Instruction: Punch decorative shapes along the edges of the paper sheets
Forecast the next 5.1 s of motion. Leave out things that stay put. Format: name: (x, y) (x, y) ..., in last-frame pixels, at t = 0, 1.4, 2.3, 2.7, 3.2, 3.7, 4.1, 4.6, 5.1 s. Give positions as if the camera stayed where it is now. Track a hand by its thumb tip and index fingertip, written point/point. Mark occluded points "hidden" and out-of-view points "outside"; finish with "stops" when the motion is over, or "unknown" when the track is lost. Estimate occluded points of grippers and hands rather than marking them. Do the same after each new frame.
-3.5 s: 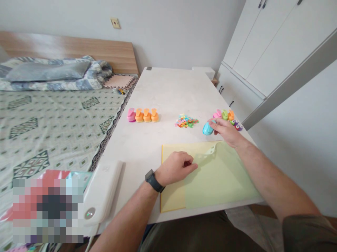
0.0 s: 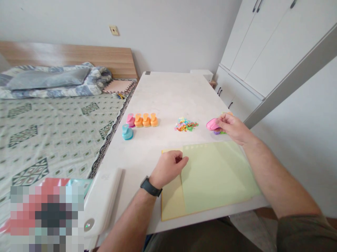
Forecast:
pink craft punch: (213, 125) (214, 144) (213, 144) (213, 143) (213, 143) (214, 143) (215, 143) (215, 136) (216, 133)
right hand: (216, 122)/(218, 123) (214, 144)/(209, 139) (213, 144)/(208, 139) (212, 143)/(208, 139) (212, 142)/(208, 140) (213, 141)/(209, 140) (212, 140)/(210, 139) (216, 132)/(211, 130) (218, 127)/(215, 129)

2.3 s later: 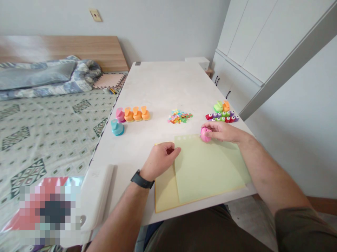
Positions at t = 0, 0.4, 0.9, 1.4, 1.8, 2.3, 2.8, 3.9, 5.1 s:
pink craft punch: (205, 134) (206, 134) (206, 134) (206, 134) (207, 133) (207, 126) (208, 122) (184, 113) (124, 129)
light green paper sheet: (209, 167) (209, 167) (209, 167) (209, 167) (210, 167) (209, 167) (210, 167) (210, 168) (202, 179)
left hand: (180, 149)/(172, 157) (180, 148)/(172, 157) (179, 147)/(171, 157) (179, 148)/(171, 157) (180, 148)/(173, 157) (180, 149)/(172, 158) (181, 151)/(172, 160) (180, 152)/(172, 160) (178, 155)/(178, 160)
right hand: (206, 135)/(201, 130) (205, 134)/(202, 130) (205, 132)/(202, 130) (206, 132)/(203, 131) (205, 131)/(204, 130) (208, 122)/(205, 121) (211, 116)/(208, 119) (183, 103)/(185, 113) (117, 122)/(126, 126)

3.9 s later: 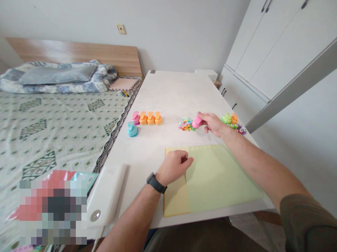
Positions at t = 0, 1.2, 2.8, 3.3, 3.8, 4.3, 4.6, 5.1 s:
pink craft punch: (197, 122) (141, 131) stops
green craft punch: (226, 118) (226, 118) hidden (223, 128) (219, 135) (222, 137) stops
light green paper sheet: (221, 177) (212, 187) (221, 176) stops
right hand: (197, 113)/(197, 122) (135, 124)/(141, 128) unknown

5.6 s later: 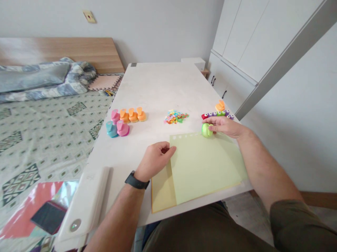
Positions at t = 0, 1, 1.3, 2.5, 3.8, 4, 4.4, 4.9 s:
right hand: (209, 129)/(202, 123) (208, 132)/(201, 126) (207, 131)/(201, 126) (205, 131)/(201, 126) (203, 129)/(201, 127) (203, 129)/(201, 127) (204, 127)/(201, 125) (208, 118)/(205, 118)

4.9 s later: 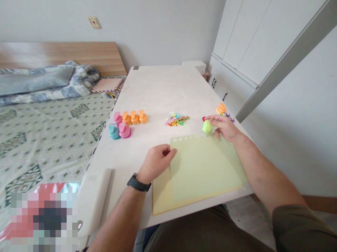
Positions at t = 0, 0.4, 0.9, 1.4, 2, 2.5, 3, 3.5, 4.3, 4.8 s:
green craft punch: (207, 127) (210, 123) (212, 122) (210, 136) (209, 137) (205, 129) (194, 122) (188, 122) (142, 131) (133, 131)
light green paper sheet: (205, 167) (205, 167) (207, 169) (207, 173) (206, 173) (204, 173) (204, 171) (204, 172) (199, 180) (197, 180)
left hand: (176, 150)/(169, 159) (177, 151)/(169, 160) (186, 168)/(176, 175) (188, 172)/(177, 178) (187, 173)/(175, 177) (187, 172)/(174, 175) (186, 172)/(173, 175) (186, 172)/(173, 174) (186, 173)/(173, 176) (186, 174)/(177, 178)
right hand: (209, 121)/(206, 120) (213, 117)/(209, 116) (216, 115)/(211, 115) (208, 127)/(205, 130) (205, 126)/(204, 129) (203, 121)/(202, 123) (190, 115)/(193, 118) (185, 114)/(188, 116) (133, 126)/(141, 127) (126, 124)/(133, 127)

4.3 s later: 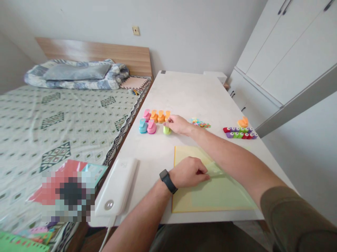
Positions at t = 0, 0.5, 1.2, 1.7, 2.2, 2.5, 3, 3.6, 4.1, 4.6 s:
green craft punch: (167, 130) (160, 128) stops
orange craft punch: (243, 122) (243, 122) (243, 122) (243, 122) (243, 123) (247, 112) (234, 136) (236, 140) stops
light green paper sheet: (224, 188) (221, 188) (222, 187) (230, 178) (229, 178) (228, 178) (224, 174) (224, 173) stops
left hand: (210, 178)/(197, 179) (209, 179)/(200, 181) (209, 177)/(197, 178) (204, 161)/(197, 167) (199, 155)/(192, 162) (201, 156)/(192, 162) (198, 152)/(190, 158) (197, 149)/(189, 155) stops
right hand: (163, 124)/(168, 126) (156, 121)/(161, 125) (158, 123)/(163, 120) (227, 109)/(230, 108) (241, 117)/(244, 118) (248, 109)/(252, 110) (237, 134)/(235, 129) (237, 137)/(232, 135) (238, 134)/(233, 132) (238, 135)/(232, 133)

